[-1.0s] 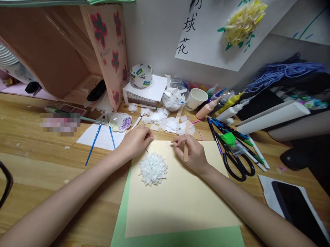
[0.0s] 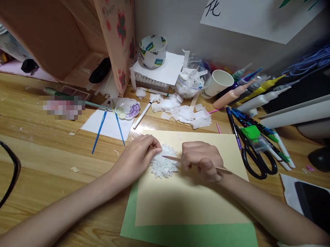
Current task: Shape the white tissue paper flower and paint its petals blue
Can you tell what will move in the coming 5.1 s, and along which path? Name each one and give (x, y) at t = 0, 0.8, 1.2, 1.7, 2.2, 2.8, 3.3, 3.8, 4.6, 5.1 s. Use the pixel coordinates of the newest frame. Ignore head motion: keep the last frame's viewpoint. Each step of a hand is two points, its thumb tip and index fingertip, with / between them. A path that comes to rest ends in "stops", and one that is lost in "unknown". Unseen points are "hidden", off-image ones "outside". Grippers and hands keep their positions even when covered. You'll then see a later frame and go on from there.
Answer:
wooden craft stick: (196, 164) (181, 158) (177, 152) (191, 156) (206, 172) (207, 171) (195, 163) (196, 163) (183, 153) (188, 154)
small white tissue piece: (164, 150) hidden hidden hidden (166, 160) (164, 154) hidden hidden hidden hidden
left hand: (159, 148)/(159, 151) (152, 139)/(153, 147) (152, 140)/(153, 147) (152, 140)/(155, 148) (160, 155)/(162, 157) (159, 155)/(160, 160) (159, 153)/(160, 158) (161, 157)/(158, 165) (153, 143)/(151, 158) (152, 139)/(150, 154)
right hand: (207, 163)/(192, 176) (172, 156)/(182, 170) (164, 144)/(177, 165) (184, 147)/(188, 170) (206, 171)/(203, 182) (213, 173)/(204, 181) (195, 161)/(193, 172) (200, 162)/(194, 174) (170, 146)/(179, 166) (177, 141)/(182, 168)

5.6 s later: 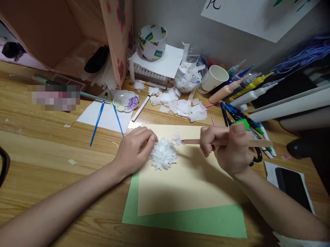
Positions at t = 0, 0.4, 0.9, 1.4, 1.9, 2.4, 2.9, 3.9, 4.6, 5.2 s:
wooden craft stick: (224, 143) (213, 139) (201, 127) (206, 121) (210, 121) (211, 122) (209, 125) (198, 136) (206, 131) (206, 136)
white tissue paper flower: (163, 154) (168, 155) (167, 151) (167, 146) (168, 142) (159, 147) (161, 144) (158, 142) (158, 142) (166, 144)
small white tissue piece: (177, 140) (180, 138) (179, 127) (182, 119) (187, 118) (188, 118) (184, 125) (178, 144) (185, 140) (182, 142)
cream paper sheet: (188, 169) (188, 170) (187, 163) (185, 158) stops
left hand: (155, 137)/(156, 145) (161, 150)/(164, 152) (165, 160)/(173, 148) (178, 137)/(175, 139) (178, 138)/(173, 140) (181, 143)/(176, 144) (162, 145)/(163, 141) (139, 132)/(143, 132) (139, 132)/(146, 132) (172, 149)/(175, 132)
right hand: (232, 122)/(207, 156) (234, 120)/(208, 147) (226, 108)/(203, 132) (226, 106)/(205, 125) (223, 110)/(209, 124) (224, 109)/(209, 124) (225, 109)/(208, 129) (197, 119)/(192, 144) (215, 111)/(205, 138) (210, 118)/(203, 138)

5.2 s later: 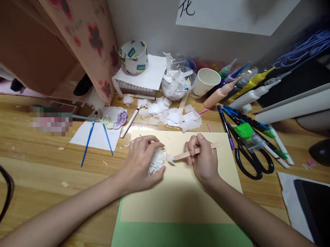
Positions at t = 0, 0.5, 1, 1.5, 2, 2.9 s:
wooden craft stick: (196, 152) (194, 154) (192, 159) (204, 157) (193, 161) (183, 147)
small white tissue piece: (170, 159) (168, 161) (166, 162) (176, 163) (169, 166) (146, 136)
left hand: (162, 166)/(164, 147) (158, 158)/(160, 144) (159, 157)/(160, 143) (157, 157)/(161, 147) (161, 165)/(163, 165) (142, 136)/(141, 140)
right hand: (199, 131)/(193, 154) (188, 139)/(185, 161) (185, 146)/(182, 166) (211, 136)/(200, 160) (210, 132)/(195, 157) (190, 138)/(185, 153)

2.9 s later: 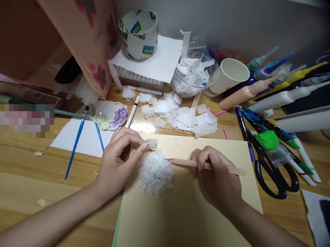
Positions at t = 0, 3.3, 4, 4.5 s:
wooden craft stick: (205, 166) (211, 171) (214, 182) (214, 182)
right hand: (211, 151)/(202, 170) (210, 190)/(206, 167) outside/(315, 49) (268, 56)/(271, 50)

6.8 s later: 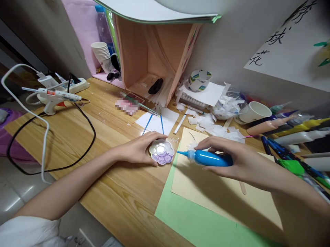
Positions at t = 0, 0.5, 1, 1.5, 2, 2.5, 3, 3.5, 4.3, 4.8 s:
blue paint squeeze bottle: (209, 158) (186, 144) (171, 137) (167, 138) (164, 140) stops
flower-shaped paint palette: (161, 152) (163, 155) (166, 160) stops
left hand: (158, 165)/(169, 139) (164, 173)/(172, 139) (167, 152)/(173, 141) (166, 150)/(169, 139) (167, 152)/(167, 143) (161, 148)/(165, 143) (157, 149)/(162, 145) (155, 148)/(161, 146) stops
right hand: (202, 167)/(196, 153) (178, 151)/(184, 139) (163, 147)/(167, 135) (162, 149)/(167, 138) (158, 150)/(168, 140) (156, 152)/(168, 142) (157, 151)/(167, 145) (158, 150)/(165, 144) stops

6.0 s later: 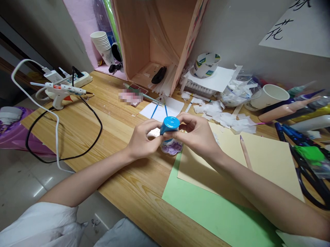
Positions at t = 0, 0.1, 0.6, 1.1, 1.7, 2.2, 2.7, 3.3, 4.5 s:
left hand: (164, 136)/(167, 134) (166, 135)/(167, 133) (170, 135)/(170, 129) (169, 134)/(168, 125) (165, 136)/(169, 127) (161, 135)/(168, 130) (160, 135)/(166, 134) stops
right hand: (163, 134)/(170, 130) (163, 134)/(171, 130) (166, 135)/(171, 127) (168, 135)/(172, 125) (172, 132)/(173, 130) (173, 133)/(174, 132) (175, 134)/(175, 135) (173, 134)/(176, 136) (174, 133)/(178, 136)

